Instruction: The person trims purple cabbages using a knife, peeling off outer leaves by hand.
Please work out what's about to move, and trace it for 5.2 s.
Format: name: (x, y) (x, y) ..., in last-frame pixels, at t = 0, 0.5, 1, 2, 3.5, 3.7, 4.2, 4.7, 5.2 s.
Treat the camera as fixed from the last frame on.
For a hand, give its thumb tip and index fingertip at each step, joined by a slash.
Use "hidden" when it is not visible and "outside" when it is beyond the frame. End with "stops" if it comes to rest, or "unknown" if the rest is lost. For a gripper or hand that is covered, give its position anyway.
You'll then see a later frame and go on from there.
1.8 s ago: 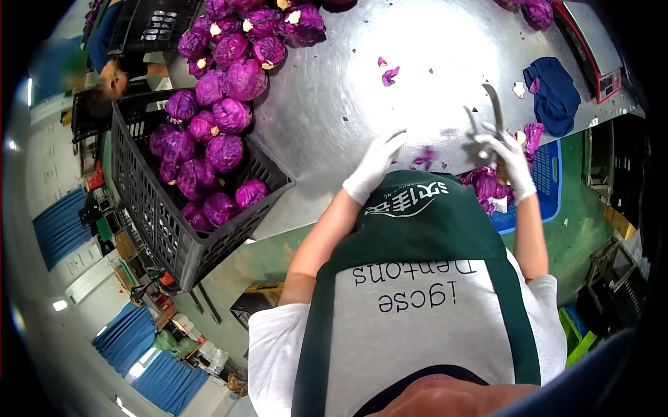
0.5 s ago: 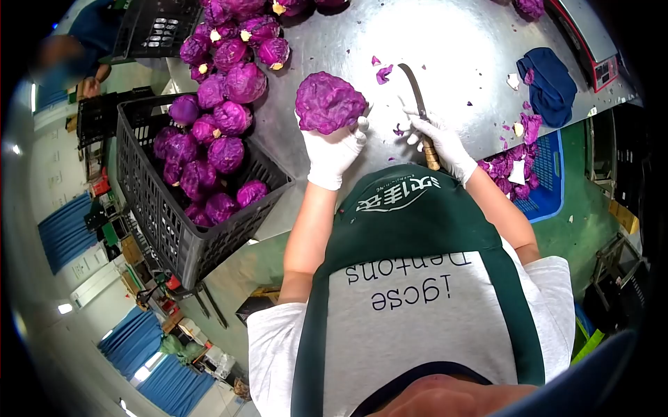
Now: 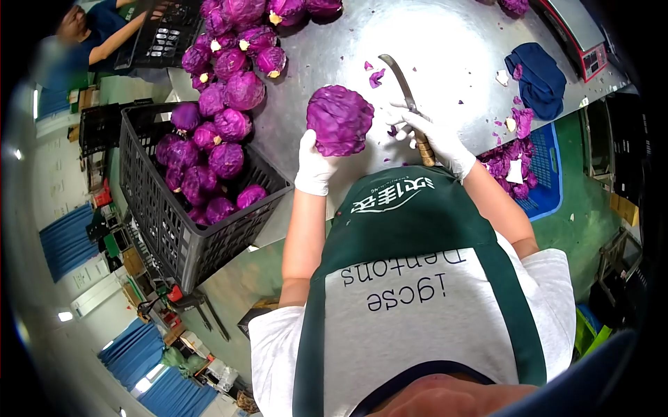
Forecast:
curved knife with wooden handle: (410, 104) (408, 105) (519, 120) (513, 62) hidden (423, 106) (428, 115) (432, 118) (419, 102)
large purple cabbage: (339, 120) (379, 124) (519, 196) hidden hidden hidden hidden hidden hidden
small purple cabbage: (270, 60) (270, 60) (270, 60) (270, 60) (375, 124) (399, 124) (403, 117) (409, 114) (402, 109)
left hand: (315, 131)/(330, 100) (392, 157)/(346, 87) (341, 105)/(326, 86) (326, 51)/(326, 53) (372, 123)/(362, 104) (397, 143)/(380, 107) (410, 140)/(384, 100) (416, 134)/(393, 100) (411, 126)/(386, 94)
right hand: (403, 113)/(391, 108) (410, 115)/(398, 113) (537, 123)/(500, 123) (507, 67)/(495, 64) (399, 127)/(396, 116) (417, 126)/(415, 113) (432, 135)/(429, 112) (444, 138)/(436, 121) (433, 113)/(432, 113)

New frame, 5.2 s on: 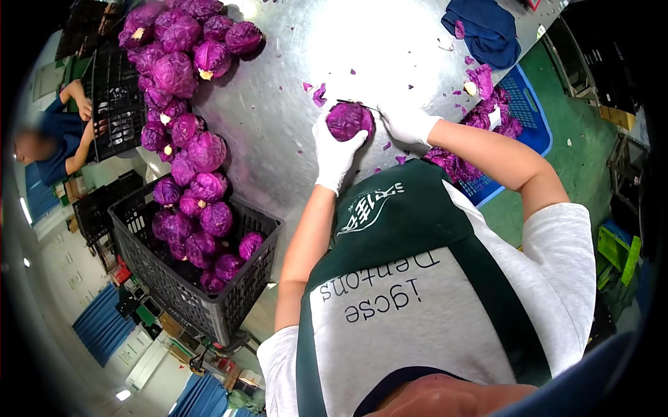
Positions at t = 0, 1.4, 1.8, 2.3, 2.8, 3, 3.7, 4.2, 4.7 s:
curved knife with wooden handle: (365, 107) (326, 102) (347, 85) (329, 140) (330, 124) (329, 136) (330, 140) (361, 87) (329, 135)
small purple cabbage: (350, 122) (334, 148) (334, 161) (334, 161) (334, 159) (334, 161) (332, 167) (338, 162) (345, 161)
left hand: (365, 135)/(331, 112) (331, 152)/(309, 143) (336, 174)/(318, 163) (345, 170)/(323, 162) (348, 171)/(325, 165) (349, 169)/(326, 163) (339, 171)/(315, 170) (346, 166)/(314, 148) (364, 167)/(318, 140)
right hand: (383, 113)/(383, 112) (330, 116)/(330, 110) (349, 99)/(354, 90) (343, 144)/(336, 131) (343, 133)/(342, 129) (342, 142)/(341, 135) (340, 151)/(344, 143) (366, 103)/(372, 94) (348, 156)/(339, 126)

